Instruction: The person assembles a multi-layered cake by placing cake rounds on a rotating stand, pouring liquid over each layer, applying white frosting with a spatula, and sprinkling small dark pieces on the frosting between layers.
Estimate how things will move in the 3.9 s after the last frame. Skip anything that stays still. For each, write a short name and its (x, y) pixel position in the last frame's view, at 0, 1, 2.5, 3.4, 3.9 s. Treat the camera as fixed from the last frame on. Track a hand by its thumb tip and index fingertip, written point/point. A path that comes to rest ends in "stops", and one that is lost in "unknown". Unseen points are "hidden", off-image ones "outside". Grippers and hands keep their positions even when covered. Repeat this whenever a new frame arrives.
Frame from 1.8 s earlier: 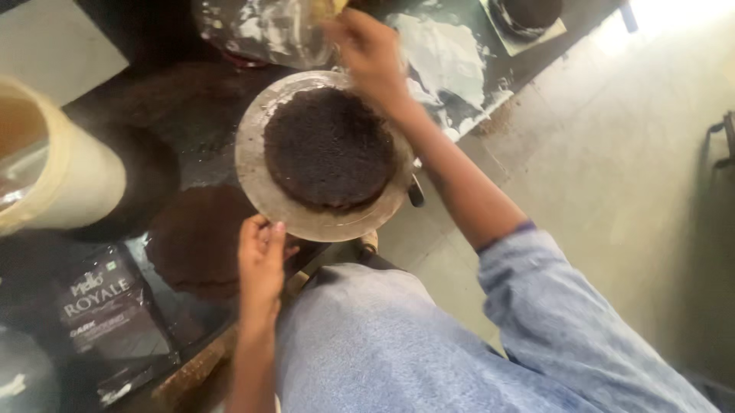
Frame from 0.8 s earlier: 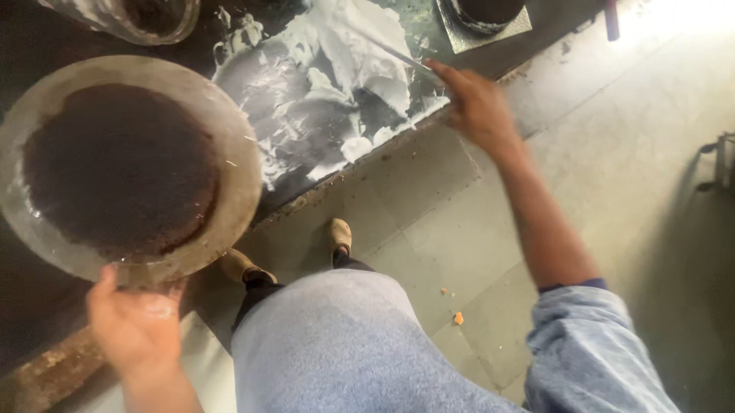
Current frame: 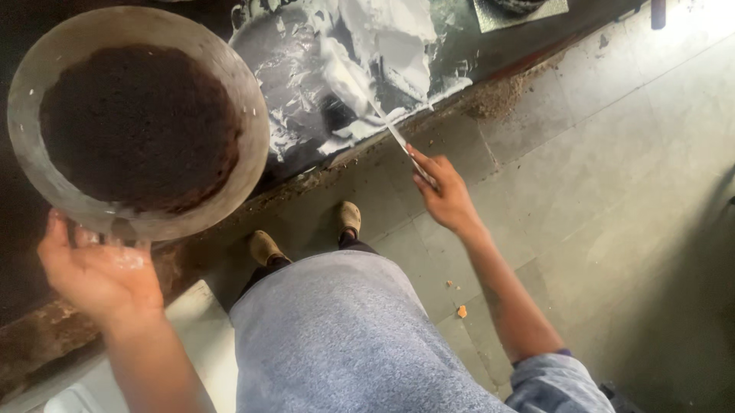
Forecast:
round metal cake turntable: (138, 123) (137, 127) (125, 132) (147, 129) (160, 124)
round chocolate cake layer: (139, 127) (131, 120) (117, 127) (148, 127) (163, 117)
long metal spatula with black handle: (388, 124) (377, 193) (258, 139) (274, 201) (218, 185)
left hand: (54, 227)/(61, 194) (53, 213)/(68, 193) (81, 218)/(80, 180) (200, 228)/(168, 189) (219, 227)/(222, 208)
right hand: (414, 175)/(408, 145) (408, 216)/(400, 189) (363, 183)/(335, 150) (349, 213)/(327, 179) (336, 210)/(311, 176)

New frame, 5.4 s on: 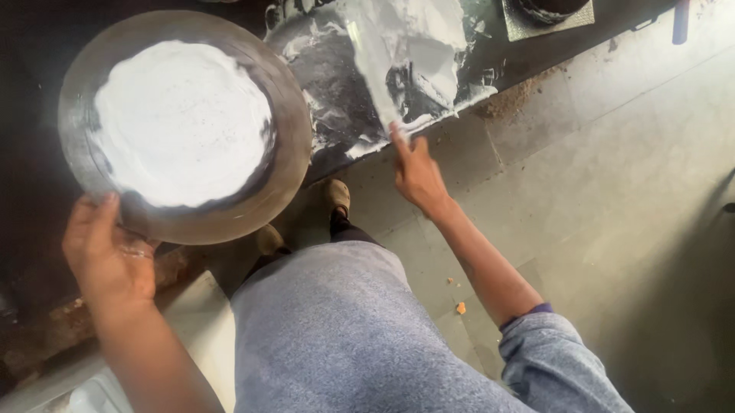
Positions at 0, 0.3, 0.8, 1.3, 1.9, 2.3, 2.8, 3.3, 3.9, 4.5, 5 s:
round metal cake turntable: (184, 127) (183, 130) (177, 138) (177, 138) (181, 130) (180, 130) (176, 129) (167, 133) (159, 136) (166, 139) (160, 141)
round chocolate cake layer: (184, 126) (179, 131) (174, 136) (174, 136) (180, 126) (182, 126) (178, 122) (166, 128) stops
round chocolate cake layer: (33, 203) (33, 203) (33, 203) (33, 203) (33, 203) (33, 203) (33, 203) (33, 203) (33, 203) (33, 203) (70, 182)
long metal spatula with black handle: (388, 115) (347, 94) (333, 129) stops
pinch of chocolate chips: hidden hidden hidden hidden outside (133, 104) (150, 60) (186, 57) (222, 75) (205, 135) (161, 127)
left hand: (112, 198)/(112, 192) (104, 215)/(103, 204) (111, 286)/(116, 267) (111, 285)/(116, 262) (126, 209)/(138, 184) (110, 202)/(143, 178) (134, 196)/(169, 179) (103, 202)/(131, 178) (102, 202)/(136, 179) (151, 196)/(156, 179) (59, 192)/outside
right hand: (402, 160)/(394, 117) (361, 136)/(372, 104) outside outside outside (144, 91)/(125, 97) (138, 47)/(131, 44) (193, 43)/(172, 47) (231, 63)/(209, 57) (224, 126)/(208, 135) (210, 104)/(184, 98)

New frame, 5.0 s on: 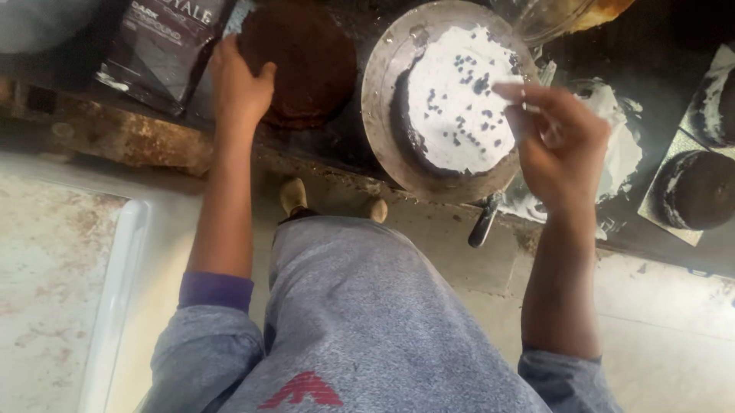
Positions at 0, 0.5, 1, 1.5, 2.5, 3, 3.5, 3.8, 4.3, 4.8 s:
round chocolate cake layer: (295, 62) (291, 62) (286, 25) (477, 81) (459, 97) (467, 108) (467, 108) (467, 108) (470, 108) (467, 100)
small steel cup: hidden hidden hidden hidden hidden hidden outside outside (527, 14) (549, 52)
left hand: (272, 60)/(225, 25) (286, 46)/(246, 1) (280, 43)/outside (453, 56)/outside (377, 82)/(357, 37) (383, 187)/(380, 147) (360, 146)/(364, 105) (390, 133)/(373, 65) (435, 174)/(434, 100) (438, 167)/(428, 88)
right hand: (509, 110)/(506, 95) (531, 165)/(534, 155) (496, 137)/(509, 123) (495, 150)/(535, 93) (461, 113)/(457, 85) unknown

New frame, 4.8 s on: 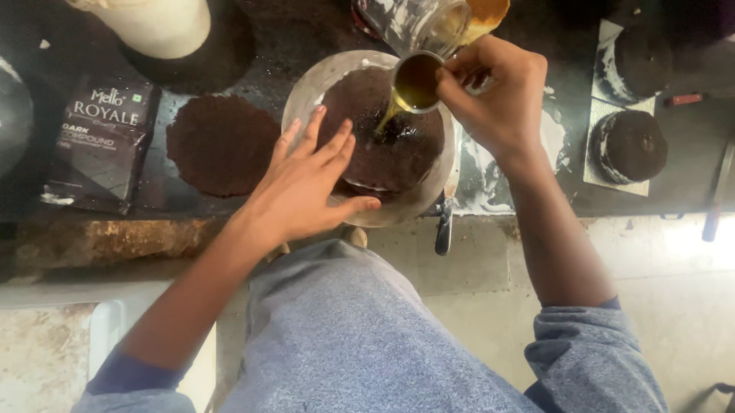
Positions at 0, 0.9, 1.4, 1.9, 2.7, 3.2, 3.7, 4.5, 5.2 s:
long metal spatula with black handle: (450, 187) (450, 187) (450, 187) (450, 187) (450, 187) (450, 187) (450, 187) (536, 184) (496, 230)
small steel cup: (419, 80) (386, 50) (385, 59) (377, 53) (416, 59) hidden hidden hidden hidden
left hand: (372, 196)/(346, 129) (363, 195)/(327, 128) (370, 197)/(333, 130) (369, 187)/(331, 124) (305, 154)/(304, 144) (328, 221)/(335, 216) (296, 207)/(305, 193) (283, 199)/(289, 183) (298, 182)/(308, 174)
right hand: (446, 71)/(453, 69) (417, 38)/(429, 43) (417, 52)/(427, 52) (408, 51)/(417, 52) (432, 77)/(443, 102) unknown

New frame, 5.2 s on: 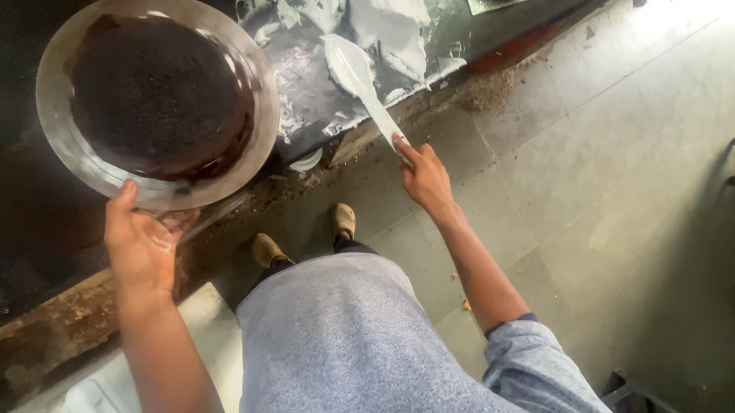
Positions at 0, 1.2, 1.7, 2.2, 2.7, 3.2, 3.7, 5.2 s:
round metal cake turntable: (157, 102) (150, 102) (146, 105) (130, 114) (120, 119) (118, 127) (111, 132) (156, 134)
round chocolate cake layer: (161, 95) (153, 90) (157, 88) (145, 95) (139, 100) (139, 106) (137, 104) (149, 142)
long metal spatula with black handle: (385, 120) (231, 176) (261, 123) (281, 202) (206, 156) (268, 125) (286, 158) (301, 122)
left hand: (122, 190)/(154, 172) (105, 166)/(96, 149) (148, 180)/(136, 157) (120, 181)/(120, 153) (111, 183)/(121, 155) (84, 195)/(103, 155) (85, 204)/(113, 164) (156, 272)/(148, 262)
right hand: (407, 160)/(400, 132) (355, 210)/(319, 175) (373, 168)/(348, 139) (369, 196)/(349, 168) (342, 184)/(319, 155) (357, 158)/(337, 128) (362, 185)/(353, 153) outside

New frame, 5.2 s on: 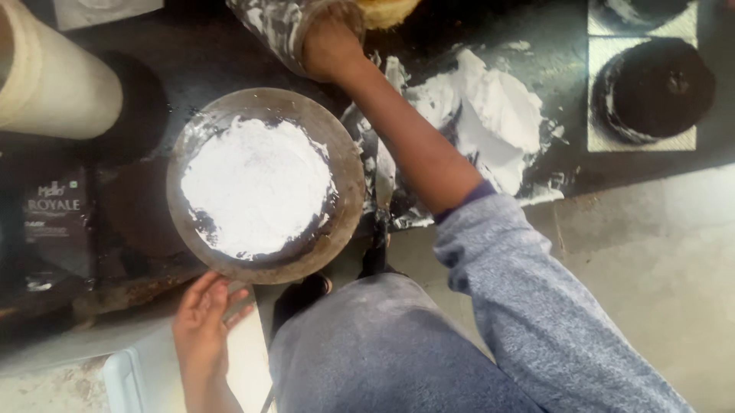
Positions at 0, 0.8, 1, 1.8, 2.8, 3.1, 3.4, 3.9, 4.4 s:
round metal cake turntable: (265, 186) (267, 184) (264, 186) (234, 201) (216, 210) stops
round chocolate cake layer: (257, 187) (275, 174) (278, 171) (270, 173) (263, 176) (263, 176) (263, 176) hidden hidden
round chocolate cake layer: (149, 212) (149, 212) (149, 212) (149, 212) (149, 212) (172, 197) (130, 215) (97, 304) (211, 219)
pinch of chocolate chips: hidden hidden (321, 34) (249, 154) (251, 175) (251, 175) (251, 175) hidden hidden
left hand: (222, 289)/(219, 273) (211, 250)/(213, 229) (219, 229)/(228, 210) (249, 246)/(275, 226) (181, 204)/(153, 198) (179, 189)/(145, 191) (155, 192)/(117, 188) (137, 297)/(34, 230) (211, 194)/(182, 160)
right hand: (299, 48)/(297, 25) (295, 24)/(301, 19) (315, 28)/(310, 14) (248, 130)/(238, 125) (326, 181)/(298, 181) (295, 188)/(289, 186) (301, 205)/(289, 209) (342, 189)/(259, 174) (349, 173)/(341, 127)

